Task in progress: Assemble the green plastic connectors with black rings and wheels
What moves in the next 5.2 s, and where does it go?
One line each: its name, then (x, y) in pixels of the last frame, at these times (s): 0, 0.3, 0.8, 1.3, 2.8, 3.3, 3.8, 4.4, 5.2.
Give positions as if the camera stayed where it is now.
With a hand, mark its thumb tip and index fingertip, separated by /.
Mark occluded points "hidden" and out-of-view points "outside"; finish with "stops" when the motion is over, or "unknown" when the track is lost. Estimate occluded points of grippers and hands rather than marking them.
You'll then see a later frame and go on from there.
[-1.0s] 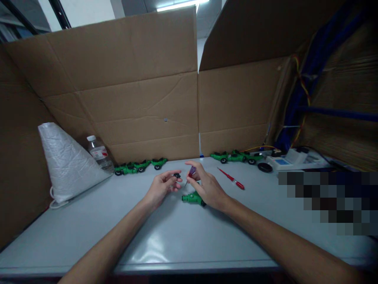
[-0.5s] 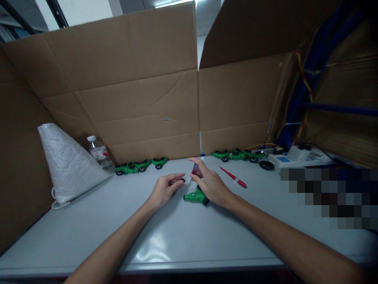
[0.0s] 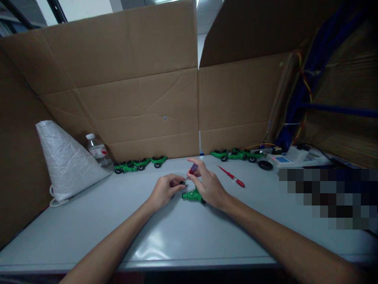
green plastic Y-connector: (194, 196) (194, 196) (194, 196) (194, 196) (198, 195) (198, 196) (195, 199) (192, 199) (195, 205)
purple-handled screwdriver: (191, 171) (191, 173) (190, 175) (204, 165) (204, 165) (202, 168) (198, 172) (196, 168) (197, 177)
small black plastic clip: (182, 182) (181, 181) (181, 182) (170, 181) hidden hidden (176, 178) stops
small black plastic knob: hidden hidden hidden (198, 185) (202, 185) (197, 187) (197, 190) (196, 194) hidden
left hand: (187, 188)/(185, 181) (186, 186)/(186, 182) (186, 186)/(185, 183) (179, 180)/(180, 182) (197, 197)/(197, 193) (199, 198)/(194, 197) (189, 194)/(193, 196) (189, 190)/(193, 196) (191, 196)/(197, 202)
right hand: (191, 176)/(188, 161) (191, 178)/(186, 164) (190, 179)/(183, 166) (201, 165)/(203, 149) (200, 165)/(200, 158) (197, 169)/(197, 161) (192, 173)/(191, 167) (192, 165)/(188, 171) (193, 167)/(197, 183)

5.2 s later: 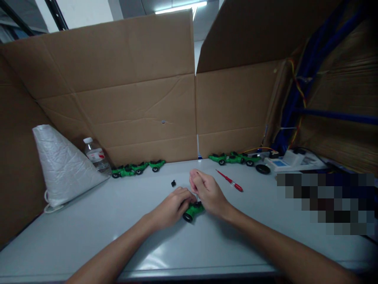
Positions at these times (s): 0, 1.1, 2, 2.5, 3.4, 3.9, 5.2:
green plastic Y-connector: (193, 211) (190, 207) (190, 204) (188, 204) (189, 206) (189, 205) (186, 204)
purple-handled screwdriver: (194, 181) (195, 179) (188, 180) (193, 176) (188, 180) (191, 176) (186, 174)
left hand: (190, 201)/(195, 207) (193, 202)/(192, 205) (195, 203)/(194, 203) (194, 203)/(190, 205) (196, 208)/(194, 206) (196, 207)/(195, 203) (193, 201)/(191, 202)
right hand: (191, 172)/(195, 188) (190, 171)/(192, 185) (190, 172)/(182, 181) (192, 171)/(190, 178) (189, 174)/(184, 183) (191, 169)/(187, 178) (186, 176)/(183, 181)

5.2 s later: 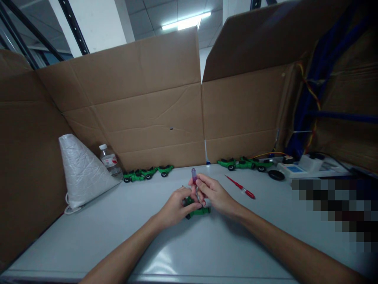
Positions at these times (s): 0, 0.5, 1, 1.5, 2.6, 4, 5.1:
purple-handled screwdriver: (195, 179) (192, 184) (193, 182) (195, 177) (195, 179) (195, 187) (198, 182)
left hand: (203, 206)/(200, 207) (202, 207)/(199, 205) (200, 206)/(199, 205) (200, 203)/(196, 203) (198, 202)/(196, 205) (188, 187)/(185, 196) (187, 185)/(188, 199)
right hand: (195, 180)/(192, 186) (190, 191)/(191, 185) (190, 191)/(193, 191) (191, 187)/(191, 186) (191, 189)/(192, 186) (186, 190)/(190, 199) (189, 193)/(193, 189)

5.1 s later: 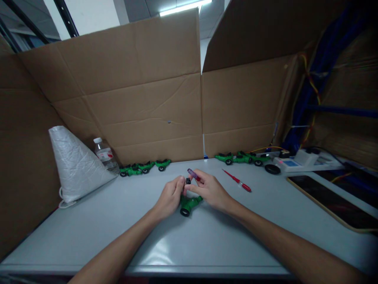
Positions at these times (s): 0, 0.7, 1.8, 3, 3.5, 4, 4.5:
green plastic Y-connector: (190, 205) (190, 205) (190, 205) (189, 195) (185, 187) (184, 184) (179, 182)
purple-handled screwdriver: (196, 176) (195, 177) (199, 178) (207, 179) hidden hidden hidden
small black plastic knob: (188, 181) (187, 182) hidden hidden (192, 192) stops
left hand: (184, 179)/(185, 193) (185, 179)/(183, 193) (186, 186)/(188, 186) (192, 203)/(190, 194) (190, 193)/(189, 186) (183, 176)/(186, 189) (172, 168)/(184, 184)
right hand: (186, 187)/(190, 183) (186, 187)/(189, 184) (198, 182)/(198, 185) (210, 181)/(210, 180) (194, 180)/(194, 185) (194, 176)/(194, 181) (194, 178)/(189, 177)

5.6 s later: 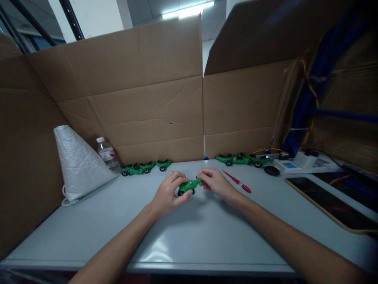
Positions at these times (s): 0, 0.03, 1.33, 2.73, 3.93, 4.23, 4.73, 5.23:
green plastic Y-connector: (188, 187) (188, 187) (182, 179) (183, 188) (183, 188) (181, 187) (181, 184) (179, 180)
black rubber O-ring: hidden hidden hidden hidden hidden (192, 178) (200, 187) (203, 186)
left hand: (190, 191)/(191, 185) (190, 190)/(191, 184) (188, 177)/(186, 175) (190, 186)/(189, 183) (190, 186)/(189, 184) (189, 182)/(186, 183) (187, 177)/(183, 175) (184, 175)/(177, 176)
right hand: (197, 175)/(200, 182) (198, 176)/(200, 183) (190, 183)/(190, 184) (194, 177)/(197, 180) (194, 179)/(196, 181) (194, 180)/(195, 179) (197, 181)/(191, 181) (197, 176)/(194, 177)

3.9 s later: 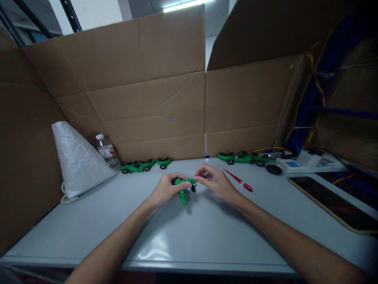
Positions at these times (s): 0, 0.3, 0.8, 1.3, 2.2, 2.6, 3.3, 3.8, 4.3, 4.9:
green plastic Y-connector: (183, 187) (181, 186) (181, 182) (180, 179) (197, 204) (200, 197) (182, 178) (178, 179) stops
purple-handled screwdriver: (207, 177) (207, 177) (207, 177) (207, 177) (207, 177) (207, 177) (207, 177) (207, 177) (218, 190) (213, 162)
black rubber O-ring: hidden (193, 176) (201, 186) (204, 184) (209, 181) stops
left hand: (191, 184)/(190, 183) (189, 181)/(186, 182) (188, 176)/(183, 174) (185, 173)/(177, 174) (197, 195)/(188, 190) (196, 199)/(191, 191) (187, 177)/(188, 172) (183, 171)/(185, 174) (180, 172)/(184, 173) (180, 170)/(182, 176)
right hand: (195, 178)/(197, 179) (195, 179)/(195, 178) (198, 179)/(191, 179) (198, 175)/(195, 176) (211, 179)/(211, 178) (213, 178)/(212, 175) (213, 178)/(212, 176) (221, 169)/(224, 167) (213, 177)/(213, 175) (213, 158)/(218, 161)

